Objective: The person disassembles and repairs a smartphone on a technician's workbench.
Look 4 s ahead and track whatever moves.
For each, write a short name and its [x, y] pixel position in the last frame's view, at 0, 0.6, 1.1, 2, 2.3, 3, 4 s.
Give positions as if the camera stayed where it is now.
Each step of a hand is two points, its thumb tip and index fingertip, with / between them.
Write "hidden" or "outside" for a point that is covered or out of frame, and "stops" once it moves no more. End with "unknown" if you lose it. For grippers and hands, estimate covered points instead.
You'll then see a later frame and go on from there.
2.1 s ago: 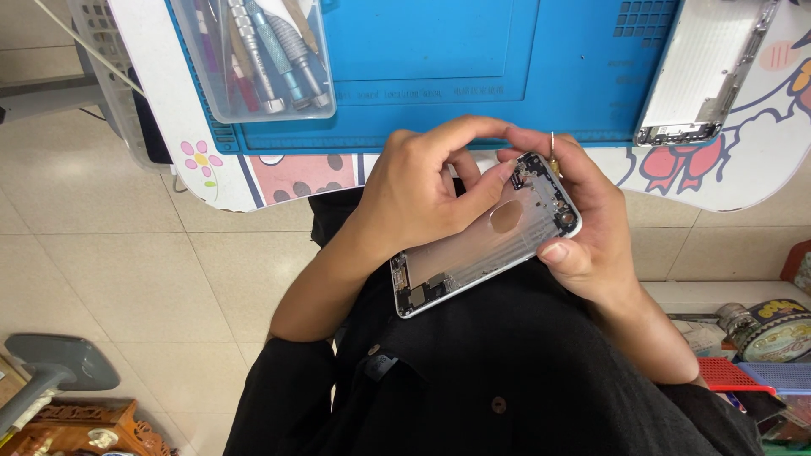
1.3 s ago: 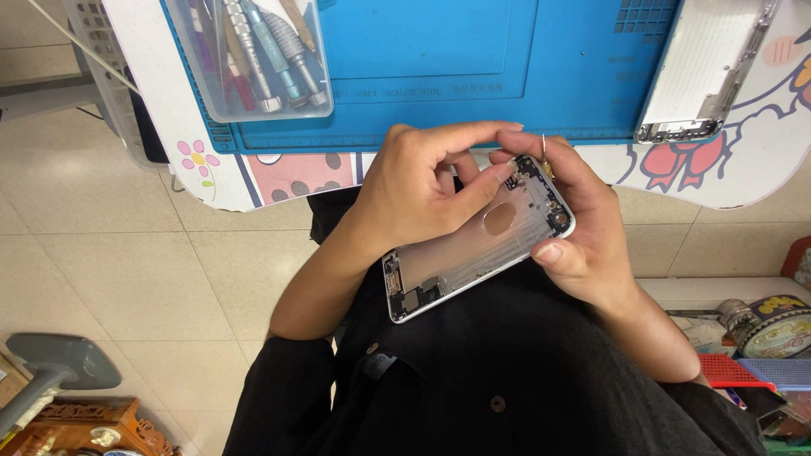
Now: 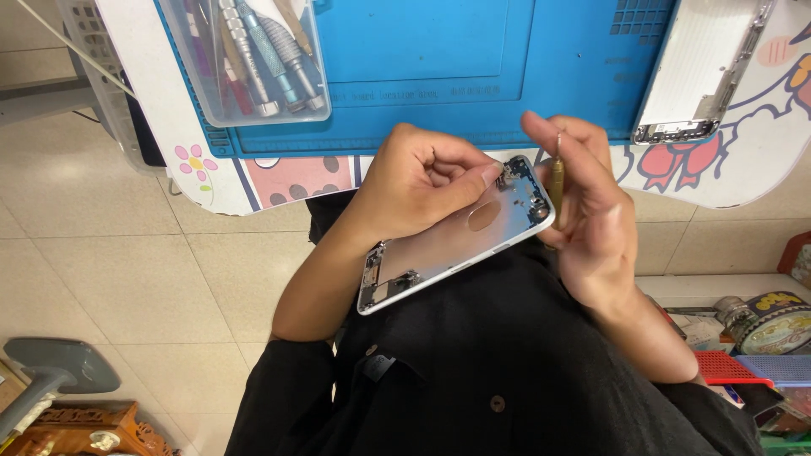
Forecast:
silver phone back housing with black components: [454, 241] [461, 235] [468, 222] [473, 219] [472, 219] [474, 218] [480, 213]
gold precision screwdriver: [558, 185] [655, 208] [783, 85] [683, 68] [679, 68] [679, 69] [687, 128]
left hand: [490, 176]/[496, 179] [488, 165]/[498, 160] [497, 152]/[504, 145] [498, 150]/[504, 143] [497, 150]/[502, 144] [499, 151]/[504, 144] [505, 142]/[510, 138]
right hand: [599, 216]/[548, 122] [681, 184]/[667, 179] [720, 67]/[677, 65] [654, 47]/[646, 61] [652, 48]/[642, 63] [654, 49]/[645, 63] [652, 115]/[646, 105]

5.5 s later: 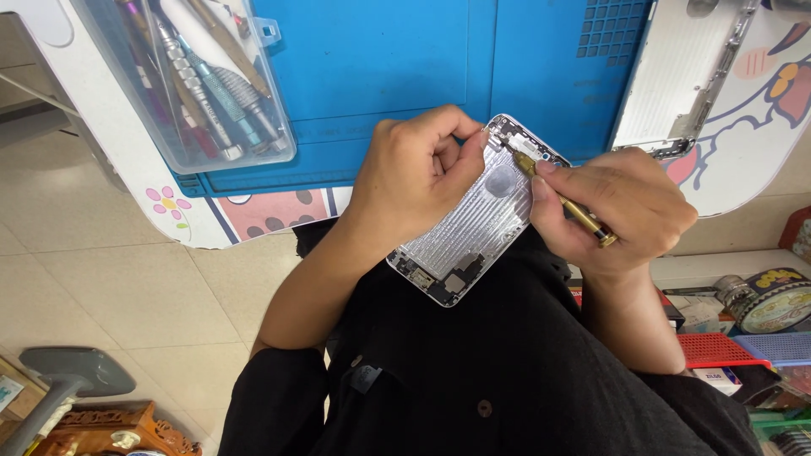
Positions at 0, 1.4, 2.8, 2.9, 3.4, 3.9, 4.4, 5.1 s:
silver phone back housing with black components: [475, 215] [448, 242] [428, 236] stops
gold precision screwdriver: [564, 200] [584, 167] [567, 126] [565, 123] [562, 141] [562, 138] [563, 152] [581, 154]
left hand: [486, 140]/[473, 147] [457, 169]/[455, 172] [439, 164]/[435, 170] stops
right hand: [537, 164]/[546, 169] [573, 145]/[576, 141] [572, 157]/[553, 148] [573, 158]/[555, 143] [566, 151]/[544, 94] [562, 152]/[544, 92] [557, 158]/[547, 108] [577, 162]/[581, 129]

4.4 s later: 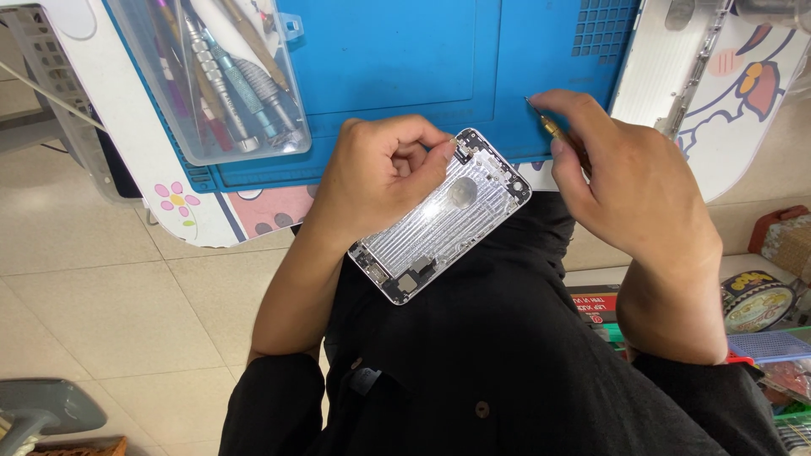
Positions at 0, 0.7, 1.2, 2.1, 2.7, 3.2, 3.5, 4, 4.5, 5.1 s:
gold precision screwdriver: [563, 137] [579, 138] [618, 168] [597, 127] [595, 126] [566, 156] [569, 170] [565, 175] [543, 131] [562, 103]
right hand: [558, 142]/[547, 97] [576, 145]/[577, 115] [590, 160]/[602, 133] [563, 107]/[557, 103] [559, 110]/[553, 105] [541, 104]/[527, 104] [544, 115]/[522, 96] [542, 127]/[545, 127] [542, 149]/[545, 126] [558, 107]/[557, 118]

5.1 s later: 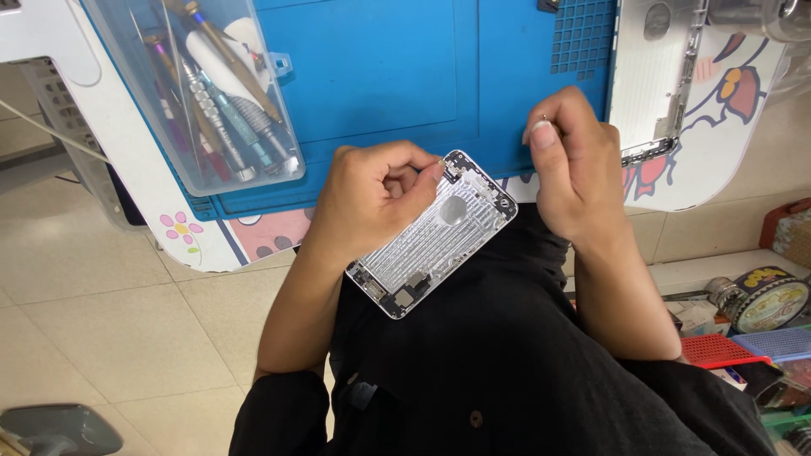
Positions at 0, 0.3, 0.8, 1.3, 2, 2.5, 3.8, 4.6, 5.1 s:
gold precision screwdriver: [544, 119] [535, 130] [536, 137] [538, 140] [539, 146] [539, 151] [523, 191] [489, 178] [488, 175]
right hand: [540, 124]/[540, 133] [534, 126]/[532, 151] [528, 133]/[532, 154] [523, 138]/[532, 160] [516, 145]/[531, 164] [514, 147]/[531, 168] [502, 191]/[514, 173] [493, 177]/[494, 168] [493, 174]/[494, 162]

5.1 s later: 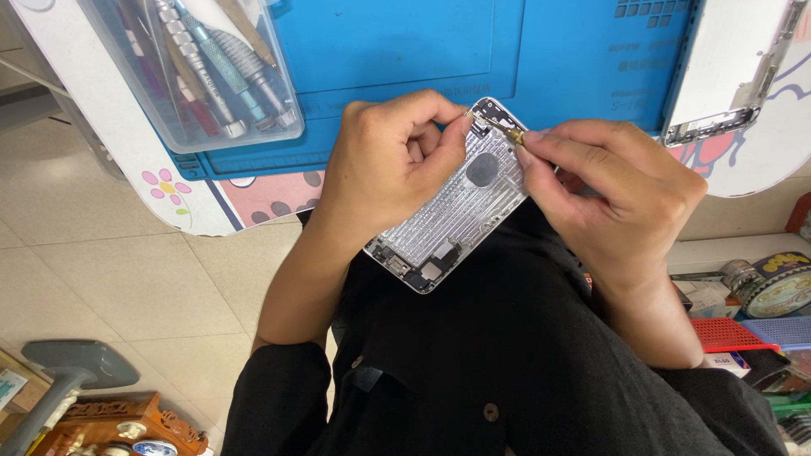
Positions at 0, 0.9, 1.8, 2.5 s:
gold precision screwdriver: [527, 144] [526, 141] [527, 138] [561, 150]
right hand: [533, 142]/[537, 128] [529, 141]/[536, 127] [532, 139]/[536, 124] [536, 150]/[554, 106]

